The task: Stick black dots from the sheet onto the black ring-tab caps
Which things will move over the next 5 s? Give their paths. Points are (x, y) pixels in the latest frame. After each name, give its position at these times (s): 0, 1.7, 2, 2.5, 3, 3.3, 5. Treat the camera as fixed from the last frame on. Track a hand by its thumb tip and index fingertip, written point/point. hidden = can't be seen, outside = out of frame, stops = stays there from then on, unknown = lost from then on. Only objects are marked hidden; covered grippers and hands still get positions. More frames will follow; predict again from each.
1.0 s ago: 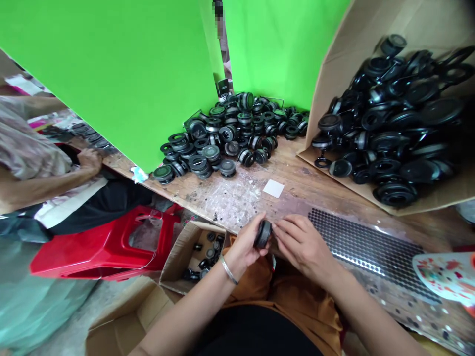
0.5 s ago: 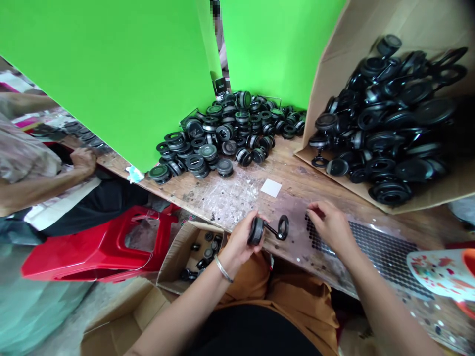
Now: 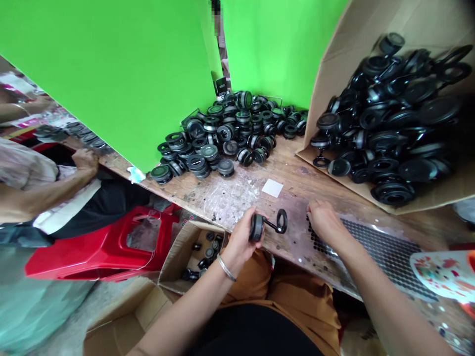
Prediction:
black ring-tab cap: (258, 227) (260, 227) (259, 227) (258, 231) (257, 230) (256, 229) (204, 267)
left hand: (257, 205)/(265, 218) (255, 206)/(263, 218) (255, 205)/(264, 218) (255, 208)/(262, 220) (255, 209)/(261, 220) (254, 208)/(261, 219) (226, 236)/(226, 262)
right hand: (311, 212)/(308, 214) (287, 243)/(276, 229) (294, 241)/(285, 233) (285, 240)/(279, 238) (283, 239)/(275, 235) (286, 237)/(282, 231) (246, 250)/(240, 233)

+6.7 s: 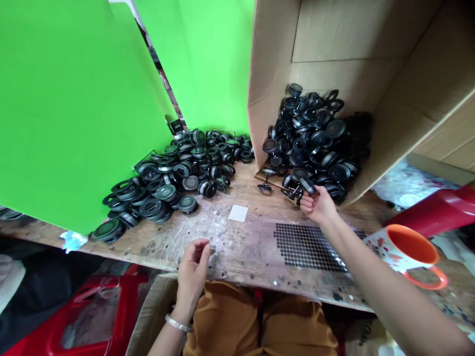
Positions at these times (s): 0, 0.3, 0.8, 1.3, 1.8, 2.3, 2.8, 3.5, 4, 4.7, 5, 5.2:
black ring-tab cap: (307, 186) (302, 191) (287, 204) (241, 255) (224, 264) (223, 271) (231, 276) (232, 276) (232, 272) (227, 271) (230, 272) (231, 273)
black ring-tab cap: hidden hidden (272, 213) (273, 199) stops
left hand: (210, 245)/(208, 244) (213, 246)/(211, 244) (213, 243)/(211, 245) (239, 243)/(235, 243) (219, 241)/(228, 248) (219, 243)/(230, 255) (229, 247)/(239, 259) (231, 248)/(239, 259) (229, 246)/(237, 256) (219, 247)/(230, 257) stops
right hand: (312, 185)/(311, 193) (304, 190)/(306, 198) (292, 199)/(295, 208) (265, 219)/(265, 227) (279, 233)/(278, 237) (276, 235)/(276, 239) (244, 260)/(245, 265) (245, 278)/(232, 272) (280, 236)/(279, 240) (257, 261)/(256, 265) (253, 262)/(253, 267) (252, 264)/(251, 266)

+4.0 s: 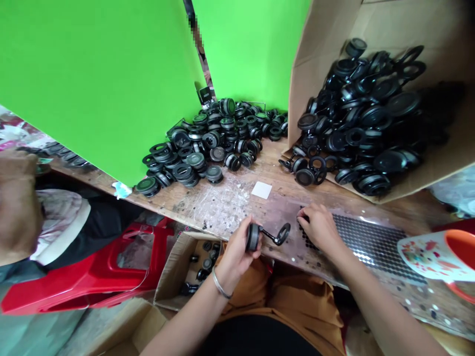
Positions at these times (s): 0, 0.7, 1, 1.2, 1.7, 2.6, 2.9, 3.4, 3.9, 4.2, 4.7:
black ring-tab cap: (254, 237) (251, 235) (255, 237) (255, 237) (251, 236) (241, 242) (242, 238) (245, 239) (242, 236) (243, 236) (247, 237)
left hand: (252, 215)/(259, 225) (245, 213)/(253, 225) (248, 215)/(255, 226) (246, 214)/(255, 226) (247, 214)/(255, 226) (224, 211)/(243, 235) (227, 209)/(241, 232) (229, 212)/(242, 230) (228, 211)/(237, 227) (232, 211)/(241, 229) (234, 212)/(246, 230)
right hand: (302, 216)/(301, 220) (281, 233)/(279, 236) (275, 234)/(275, 238) (274, 235)/(273, 236) (279, 238)/(279, 215) (306, 221)/(301, 226) (305, 224)/(302, 226) (265, 246)/(262, 250) (262, 263)/(248, 248) (297, 236)/(292, 232) (305, 227)/(304, 230)

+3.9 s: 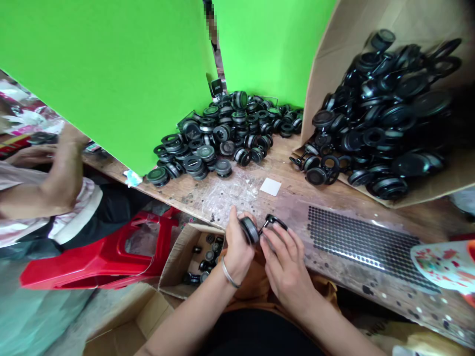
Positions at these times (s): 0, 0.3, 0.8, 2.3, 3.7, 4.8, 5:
black ring-tab cap: (251, 230) (252, 230) (255, 232) (257, 231) (246, 223) (249, 228) (232, 222)
left hand: (237, 205)/(245, 222) (241, 205)/(250, 223) (242, 206)/(255, 225) (246, 207)/(247, 220) (250, 229)/(253, 213) (261, 232)/(252, 214) (238, 232)/(228, 215)
right hand: (270, 258)/(257, 243) (307, 234)/(302, 230) (313, 226)/(312, 229) (284, 242)/(276, 224) (249, 219)/(251, 217) (237, 196)/(239, 188) (263, 186)/(261, 178)

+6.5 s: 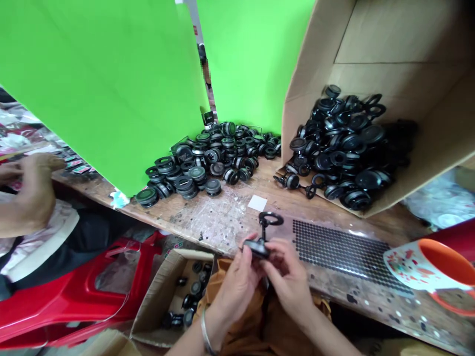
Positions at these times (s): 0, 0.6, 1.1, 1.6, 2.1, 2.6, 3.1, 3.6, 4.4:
black ring-tab cap: (257, 248) (239, 263) (236, 264) (245, 270) (241, 265) (243, 263) (241, 265) (246, 267) (239, 264)
left hand: (243, 243)/(253, 234) (236, 234)/(244, 254) (234, 237)/(243, 256) (245, 244)/(248, 264) (240, 240)/(244, 259) (240, 239)/(245, 257) (239, 239)/(242, 258) (249, 248)/(245, 268) (237, 238)/(238, 256)
right hand: (271, 260)/(269, 247) (299, 240)/(296, 245) (294, 242)/(294, 245) (258, 274)/(258, 280) (263, 289)/(248, 275) (304, 235)/(301, 238) (297, 240)/(297, 243) (267, 258)/(267, 263) (265, 266)/(255, 257)

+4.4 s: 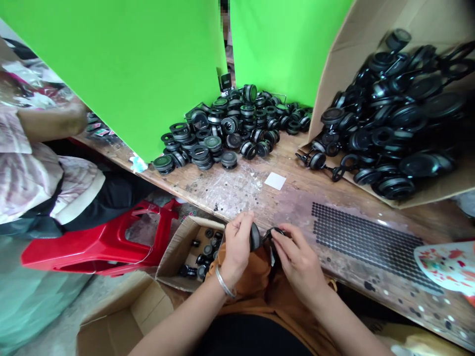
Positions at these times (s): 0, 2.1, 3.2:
black ring-tab cap: (255, 237) (264, 242) (263, 235)
right hand: (280, 242)/(270, 232) (282, 247)/(272, 234) (297, 233)/(295, 235)

